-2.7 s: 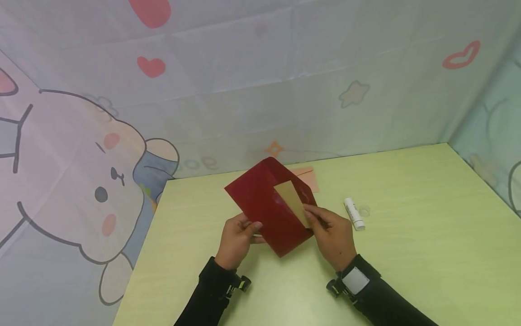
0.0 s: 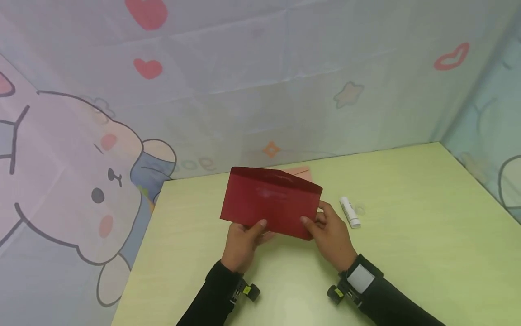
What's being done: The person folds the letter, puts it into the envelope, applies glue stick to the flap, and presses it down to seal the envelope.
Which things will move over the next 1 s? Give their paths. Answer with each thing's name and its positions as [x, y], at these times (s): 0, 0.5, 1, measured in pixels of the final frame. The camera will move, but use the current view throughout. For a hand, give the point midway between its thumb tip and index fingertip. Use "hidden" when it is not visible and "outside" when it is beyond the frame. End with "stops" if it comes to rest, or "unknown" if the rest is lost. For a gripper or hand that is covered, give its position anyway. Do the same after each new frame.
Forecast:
dark red envelope: [271, 203] [286, 209] [290, 231]
left hand: [272, 211] [258, 217] [262, 244]
right hand: [309, 206] [325, 206] [325, 227]

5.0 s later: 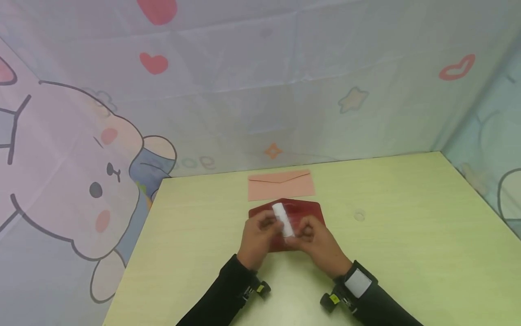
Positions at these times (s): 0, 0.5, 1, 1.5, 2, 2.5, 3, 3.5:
white glue stick: [283, 220] [284, 221] [284, 221] [284, 223] [286, 221] [284, 219] [291, 220] [302, 192]
left hand: [288, 217] [290, 218] [290, 216] [290, 217] [291, 217] [290, 216] [296, 216] [276, 226]
right hand: [297, 231] [293, 230] [294, 229] [296, 228] [297, 229] [295, 226] [296, 218] [303, 191]

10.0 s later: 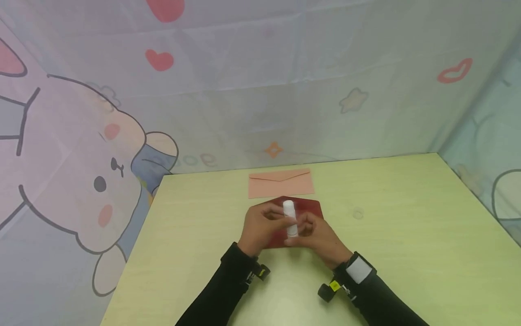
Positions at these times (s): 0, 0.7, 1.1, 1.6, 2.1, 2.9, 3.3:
white glue stick: [291, 219] [287, 216] [289, 214] [286, 215] [288, 212] [320, 209] [343, 215]
left hand: [297, 214] [291, 208] [292, 205] [291, 206] [295, 204] [270, 196] [250, 201]
right hand: [296, 229] [299, 227] [299, 227] [300, 228] [300, 226] [328, 216] [347, 217]

